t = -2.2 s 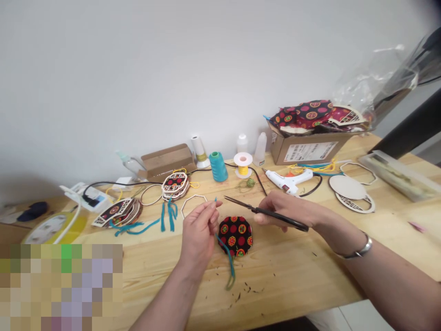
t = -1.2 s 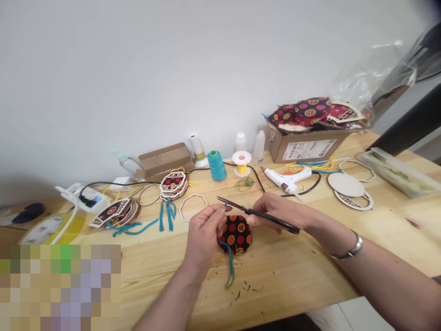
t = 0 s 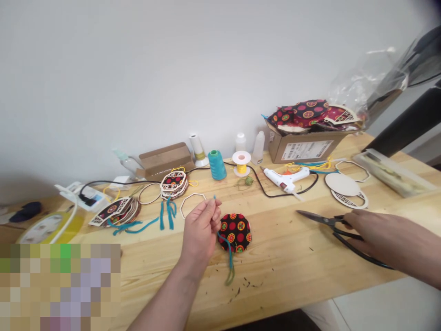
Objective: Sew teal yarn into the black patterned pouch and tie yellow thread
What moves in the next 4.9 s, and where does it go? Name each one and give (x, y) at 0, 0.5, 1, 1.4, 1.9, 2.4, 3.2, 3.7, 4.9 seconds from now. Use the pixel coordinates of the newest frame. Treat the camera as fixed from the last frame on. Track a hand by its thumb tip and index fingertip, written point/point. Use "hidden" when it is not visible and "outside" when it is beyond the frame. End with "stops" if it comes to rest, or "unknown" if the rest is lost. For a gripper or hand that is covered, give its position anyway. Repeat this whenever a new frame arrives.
teal yarn strand: (227, 244) (227, 245) (225, 244) (222, 242) (222, 245) (216, 236) (227, 239) stops
left hand: (219, 200)/(220, 203) (220, 200)/(224, 205) (218, 200)/(222, 206) (217, 201)/(221, 207) (216, 201)/(221, 207) (201, 196)/(204, 203) (230, 204)/(234, 214) (221, 202)/(223, 208) (225, 202)/(226, 211)
right hand: (348, 234)/(347, 236) (261, 198)/(263, 202) (241, 202)/(238, 203) (234, 170)/(234, 179) (198, 48)/(196, 44) (231, 200)/(229, 212) (237, 200)/(238, 206) (233, 196)/(234, 199) (225, 215)/(225, 216)

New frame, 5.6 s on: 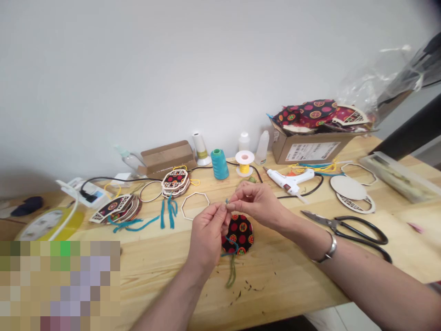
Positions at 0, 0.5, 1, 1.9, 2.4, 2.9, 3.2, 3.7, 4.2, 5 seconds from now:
teal yarn strand: (227, 239) (228, 238) (229, 239) (233, 202) (231, 218) (240, 199) (240, 199) (241, 194) (278, 209) (241, 225)
left hand: (227, 203)/(230, 218) (227, 203)/(231, 213) (233, 207)/(238, 218) (235, 207)/(238, 213) (235, 208)/(240, 215) (234, 208)/(240, 210) (234, 209)/(238, 209) (233, 207)/(237, 209) (226, 200)/(228, 203) (226, 209)/(231, 203)
right hand: (228, 204)/(232, 206) (232, 195)/(225, 199) (230, 203)/(234, 208) (234, 190)/(234, 199) (232, 201)/(241, 207) (240, 184)/(249, 193) (240, 184)/(248, 192) (249, 175)/(249, 183) (291, 185)/(294, 193) (231, 199)/(240, 205)

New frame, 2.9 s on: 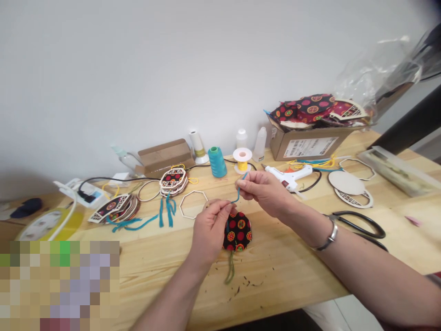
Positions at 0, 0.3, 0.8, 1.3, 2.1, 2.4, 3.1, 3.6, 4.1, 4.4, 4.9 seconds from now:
teal yarn strand: (237, 197) (237, 196) (238, 191) (273, 205) (238, 222) (240, 221) (239, 219) (238, 221) stops
left hand: (231, 205)/(237, 207) (231, 206)/(236, 207) (231, 204)/(234, 206) (223, 198)/(225, 201) (223, 207)/(228, 201) (223, 209)/(229, 202) (225, 209)/(230, 204) (219, 200)/(223, 198) (217, 201)/(221, 199) (220, 204)/(224, 202) (224, 208)/(229, 207)
right hand: (237, 182)/(245, 190) (237, 181)/(244, 189) (245, 172)/(245, 180) (286, 181)/(289, 189) (228, 197)/(238, 202) (229, 194)/(236, 201) (229, 192)/(237, 200) (227, 195)/(235, 201) stops

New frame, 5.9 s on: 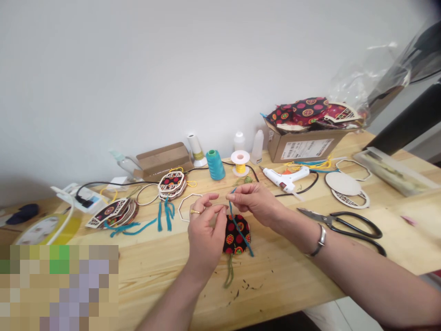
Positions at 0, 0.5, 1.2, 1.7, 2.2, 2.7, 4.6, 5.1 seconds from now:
teal yarn strand: (236, 225) (236, 219) (227, 220) (234, 216) (232, 219) (232, 218) (233, 212) (227, 206)
left hand: (222, 210)/(227, 209) (228, 212)/(223, 192) (227, 209)/(234, 205) (219, 210)/(228, 206) (215, 210)/(226, 205) (215, 210)/(225, 207) (219, 208)/(225, 205) (221, 208)/(229, 206)
right hand: (228, 196)/(235, 203) (226, 199)/(226, 200) (232, 197)/(233, 203) (250, 155)/(233, 172) (232, 140)/(204, 173) (236, 98)/(199, 133) (258, 175)/(256, 177) (231, 212)/(224, 199)

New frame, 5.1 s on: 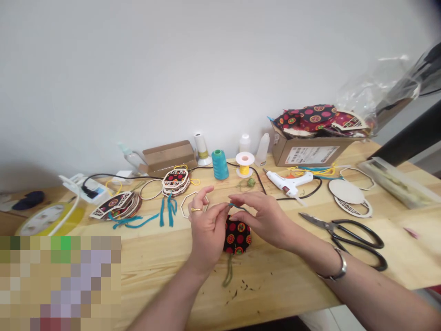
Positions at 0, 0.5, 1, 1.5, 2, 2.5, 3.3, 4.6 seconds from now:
teal yarn strand: (231, 206) (233, 207) (239, 194) (241, 204) (229, 216) (229, 219) (249, 261) (224, 219)
left hand: (225, 208)/(232, 206) (227, 208)/(234, 207) (221, 204)/(224, 197) (238, 209)/(247, 217) (231, 205)/(236, 215) (234, 208)/(233, 218) (212, 196)/(203, 185) (227, 202)/(229, 205)
right hand: (235, 212)/(228, 198) (241, 206)/(238, 209) (258, 186)/(257, 192) (249, 203)/(250, 211) (236, 230)/(237, 235) (236, 234)/(237, 239) (253, 222)/(259, 228) (232, 242)/(235, 246)

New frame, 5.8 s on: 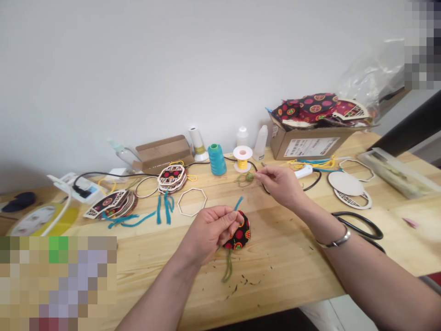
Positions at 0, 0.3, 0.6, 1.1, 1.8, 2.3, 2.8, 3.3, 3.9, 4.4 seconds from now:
teal yarn strand: (234, 211) (223, 211) (216, 211) (231, 209) (239, 214) (240, 212) (229, 217) (227, 215) (222, 211) (225, 211)
left hand: (240, 212)/(243, 221) (233, 205)/(234, 214) (221, 201)/(222, 207) (235, 211)/(236, 220) (240, 209)/(247, 216) (245, 217)/(248, 224) (233, 205)/(234, 209) (231, 203)/(233, 204) (223, 200)/(226, 198) (225, 201)/(227, 197)
right hand: (257, 175)/(255, 179) (268, 173)/(260, 172) (270, 169)/(264, 170) (239, 213)/(224, 197) (250, 184)/(255, 189) (253, 176)/(257, 183) (235, 211)/(236, 217) (234, 214)/(234, 219) (233, 210)/(227, 215) (239, 195)/(233, 196)

